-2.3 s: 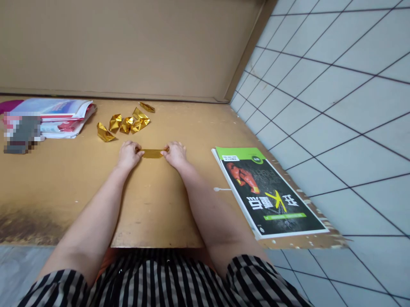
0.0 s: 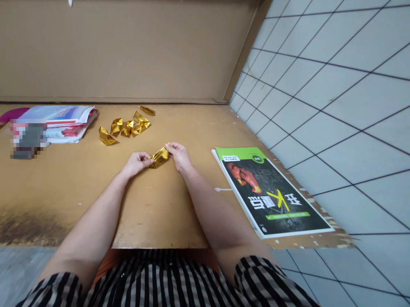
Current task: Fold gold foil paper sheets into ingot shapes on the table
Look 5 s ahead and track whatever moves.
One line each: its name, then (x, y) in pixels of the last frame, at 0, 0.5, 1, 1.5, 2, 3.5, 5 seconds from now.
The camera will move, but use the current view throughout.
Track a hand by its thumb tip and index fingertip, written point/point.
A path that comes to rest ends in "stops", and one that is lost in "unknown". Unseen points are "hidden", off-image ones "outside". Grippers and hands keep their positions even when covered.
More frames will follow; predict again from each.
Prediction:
left hand: (159, 162)/(150, 162) (160, 157)/(151, 161) (162, 161)/(154, 162) (157, 155)/(150, 157) (149, 148)/(143, 151) stops
right hand: (162, 143)/(168, 150) (150, 153)/(155, 154) (161, 143)/(168, 150) (168, 140)/(175, 148) (164, 148)/(169, 150) (169, 144)/(174, 147) (168, 145)/(170, 146)

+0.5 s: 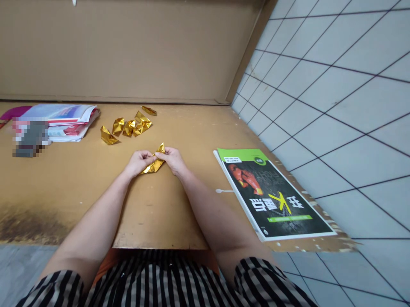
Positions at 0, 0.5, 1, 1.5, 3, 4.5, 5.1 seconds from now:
folded gold foil sheet: (156, 160) (162, 157) (164, 152) (158, 153) (161, 152) (158, 150) (158, 149)
left hand: (162, 157)/(153, 161) (164, 161)/(155, 162) (159, 155)/(151, 157) (150, 148)/(145, 151) (153, 151)/(146, 152) (149, 151)/(145, 150) (149, 149)/(145, 152)
right hand: (152, 153)/(157, 154) (162, 143)/(170, 150) (170, 141)/(177, 148) (166, 148)/(171, 150) (171, 144)/(176, 148) (169, 145)/(171, 146) (168, 146)/(170, 147)

